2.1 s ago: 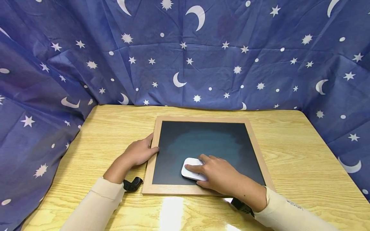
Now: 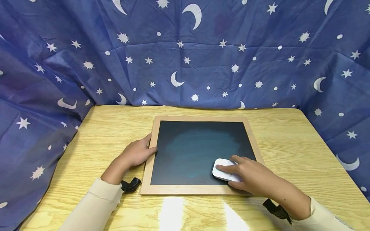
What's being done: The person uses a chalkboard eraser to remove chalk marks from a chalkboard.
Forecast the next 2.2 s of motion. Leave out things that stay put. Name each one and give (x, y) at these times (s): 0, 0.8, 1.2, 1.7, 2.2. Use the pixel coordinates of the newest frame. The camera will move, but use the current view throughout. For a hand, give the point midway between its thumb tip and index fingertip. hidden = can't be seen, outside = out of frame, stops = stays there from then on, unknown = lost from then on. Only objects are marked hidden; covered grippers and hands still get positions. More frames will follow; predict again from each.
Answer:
white chalkboard eraser: (227, 171) (196, 168) (183, 163) (203, 164) (229, 168)
right hand: (221, 175) (192, 174) (178, 169) (198, 168) (223, 173)

